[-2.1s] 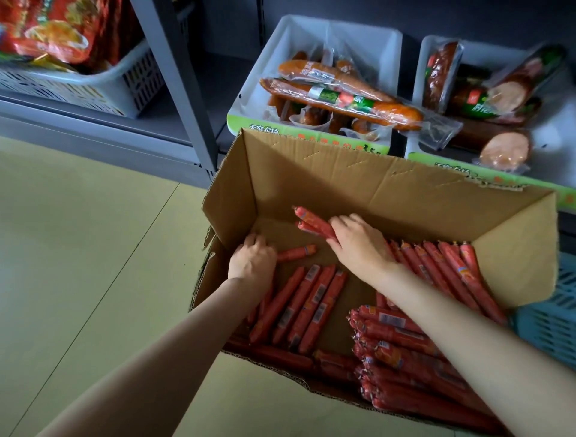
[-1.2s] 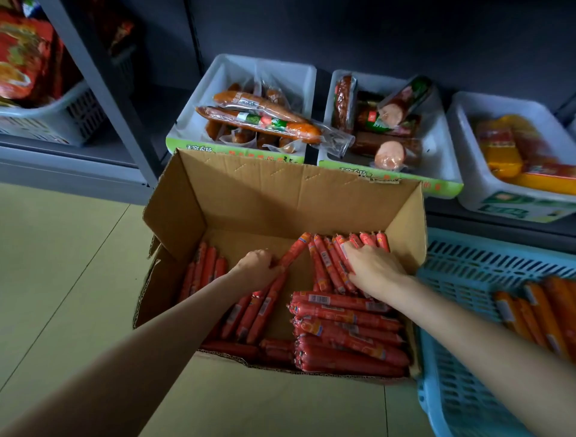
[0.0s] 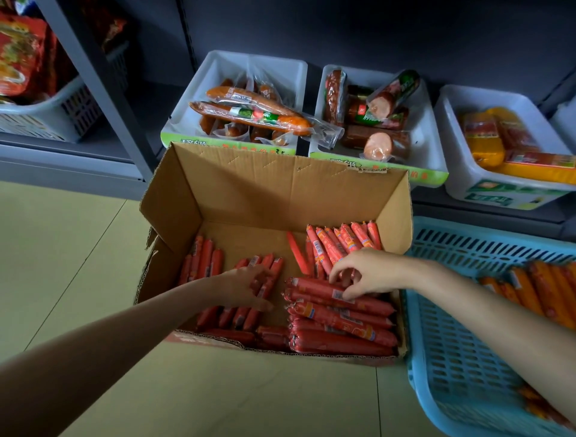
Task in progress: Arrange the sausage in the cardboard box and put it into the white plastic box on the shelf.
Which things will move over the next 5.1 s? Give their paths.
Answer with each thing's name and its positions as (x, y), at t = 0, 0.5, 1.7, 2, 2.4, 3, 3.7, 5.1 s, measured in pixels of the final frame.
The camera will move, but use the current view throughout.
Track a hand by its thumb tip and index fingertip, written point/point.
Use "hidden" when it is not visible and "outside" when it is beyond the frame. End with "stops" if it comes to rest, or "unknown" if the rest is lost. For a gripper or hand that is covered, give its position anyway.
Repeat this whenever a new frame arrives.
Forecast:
red sausage stick: hidden hidden hidden hidden (215, 266) (211, 272) (267, 226) (337, 255)
red sausage stick: hidden hidden hidden hidden (222, 275) (218, 279) (277, 234) (365, 251)
left hand: (274, 308)/(271, 265) (239, 284)/(227, 268) (226, 253)/(217, 243) (217, 273)/(196, 248) (217, 263)/(217, 246) (211, 268)/(194, 270) (270, 235)/(277, 229) (324, 249)/(336, 237)
right hand: (337, 299)/(325, 284) (307, 286)/(304, 273) (279, 242)/(255, 239) (256, 256)/(229, 258) (255, 233)/(237, 238) (236, 248)/(217, 244) (286, 214)/(287, 199) (366, 221)/(344, 223)

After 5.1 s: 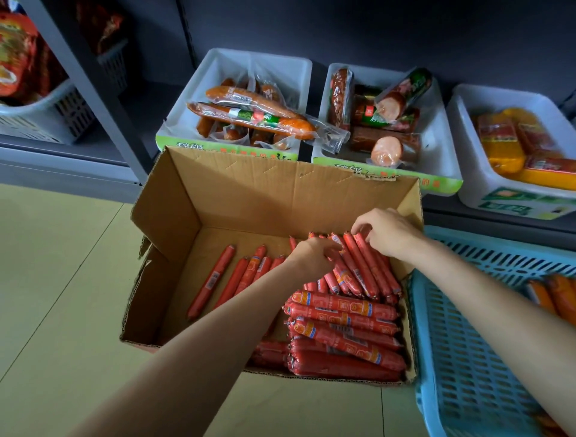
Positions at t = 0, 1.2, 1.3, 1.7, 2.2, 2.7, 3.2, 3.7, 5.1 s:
red sausage stick: (209, 348) (209, 348) (209, 348) (203, 347) (220, 266) (229, 293) (233, 321) stops
bunch of red sausages: hidden hidden hidden (263, 293) (263, 293) (263, 293) (263, 293) (263, 293) (337, 328)
left hand: (327, 260)/(340, 247) (197, 278)/(206, 247) (195, 276)/(206, 244) (196, 292)/(210, 270) (210, 260)/(218, 239) (245, 256)/(236, 232) (219, 286)/(217, 275) (266, 284)/(263, 270) (325, 317)/(317, 293)
right hand: (373, 230)/(348, 232) (243, 269)/(229, 255) (232, 272)/(223, 271) (235, 346)/(239, 347) (246, 244)/(248, 242) (250, 266)/(250, 248) (255, 290)/(246, 271) (327, 347)/(301, 287) (334, 376)/(305, 281)

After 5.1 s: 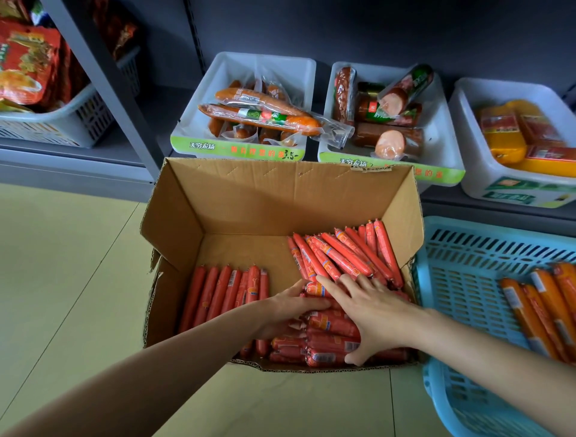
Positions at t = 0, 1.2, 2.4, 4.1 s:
bunch of red sausages: (347, 308) (193, 272) (220, 300) (220, 300)
left hand: (334, 304)/(326, 283) (228, 206)/(221, 249) (287, 354)/(293, 333) (275, 333)/(276, 330)
right hand: (344, 358)/(315, 270) (203, 273)/(208, 259) (327, 337)/(308, 324) (340, 234)/(352, 241)

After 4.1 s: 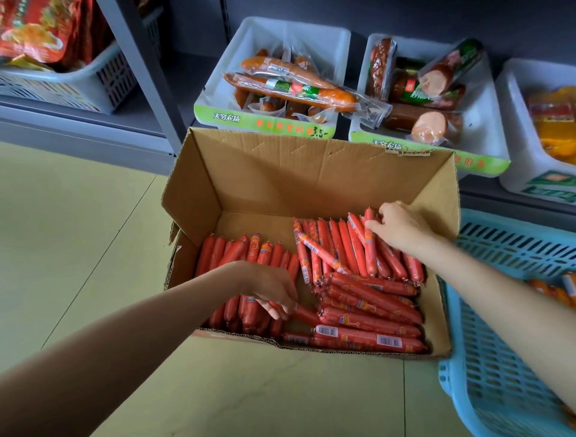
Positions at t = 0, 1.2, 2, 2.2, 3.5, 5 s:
red sausage stick: (306, 314) (308, 277) (215, 259) (214, 266) (217, 273) hidden
small bunch of red sausages: (373, 299) (364, 304) (239, 278) (239, 288) (243, 295) hidden
handful of red sausages: hidden hidden hidden (354, 314) (356, 307) (227, 241)
left hand: (291, 315)/(291, 312) (299, 249)/(298, 252) (223, 223)/(222, 219) (248, 233)/(248, 220) (337, 316)/(322, 284) (220, 251)/(209, 267)
right hand: (365, 221)/(376, 228) (343, 292)/(341, 273) (250, 230)/(250, 221) (257, 250)/(253, 231) (373, 281)/(351, 249) (241, 214)/(280, 195)

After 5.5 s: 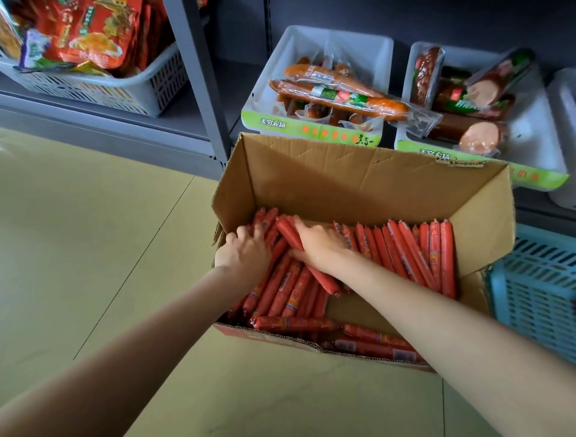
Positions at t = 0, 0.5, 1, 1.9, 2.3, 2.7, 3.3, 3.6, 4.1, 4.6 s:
handful of red sausages: (281, 248) (286, 245) (290, 246) (293, 241) (293, 241) hidden hidden hidden hidden hidden
red sausage stick: (295, 323) (295, 323) (295, 323) (295, 323) (310, 331) (315, 289) (297, 223) (297, 219) (276, 223) (275, 223)
pair of red sausages: (376, 344) (376, 344) (376, 344) (376, 344) (389, 348) (399, 305) (318, 238) (321, 242) (313, 239) (296, 229)
left hand: (269, 238)/(258, 210) (278, 246)/(269, 215) (289, 250)/(276, 215) (297, 277)/(299, 220) (315, 331)/(318, 299) (332, 282)/(323, 274) (298, 208)/(291, 198) (336, 258)/(334, 251) (269, 234)/(270, 207) (274, 232)/(282, 200)
right hand: (289, 248)/(295, 211) (287, 242)/(299, 218) (304, 238)/(311, 232) (322, 247)/(320, 242) (369, 345)/(354, 315) (372, 304)/(372, 290) (319, 224)/(315, 223) (340, 263)/(331, 254) (304, 281)/(315, 240) (293, 246)/(293, 234)

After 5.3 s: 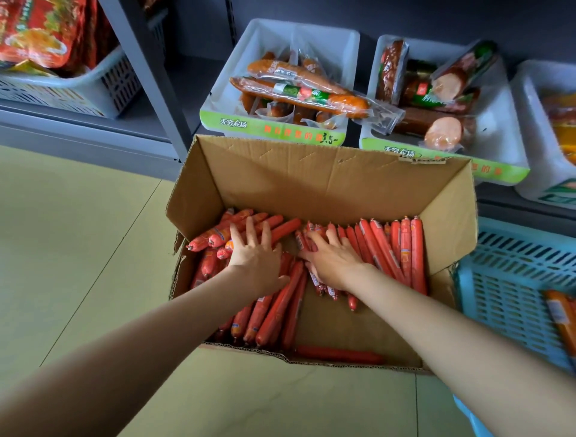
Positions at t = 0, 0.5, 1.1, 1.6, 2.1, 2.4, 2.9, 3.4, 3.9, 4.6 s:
red sausage stick: (339, 355) (339, 355) (351, 325) (380, 254) (383, 253) (383, 252) (387, 253) hidden hidden hidden
pair of red sausages: hidden (322, 259) (322, 259) (323, 260) (325, 259) (327, 259) (328, 239) (371, 234) (374, 256) (374, 260)
left hand: (288, 271)/(278, 237) (282, 251)/(281, 227) (309, 261)/(308, 255) (340, 255)/(314, 218) (339, 249)/(311, 218) (350, 260)/(310, 216) (335, 256)/(317, 210) (392, 238)/(349, 204) (382, 240)/(364, 218) (328, 249)/(317, 229)
right hand: (305, 259)/(294, 252) (334, 331)/(322, 335) (338, 319)/(335, 314) (363, 251)/(359, 224) (372, 236)/(369, 224) (378, 246)/(370, 238) (388, 238)/(377, 233) (418, 221)/(395, 214) (411, 247)/(382, 231) (349, 259)/(344, 234)

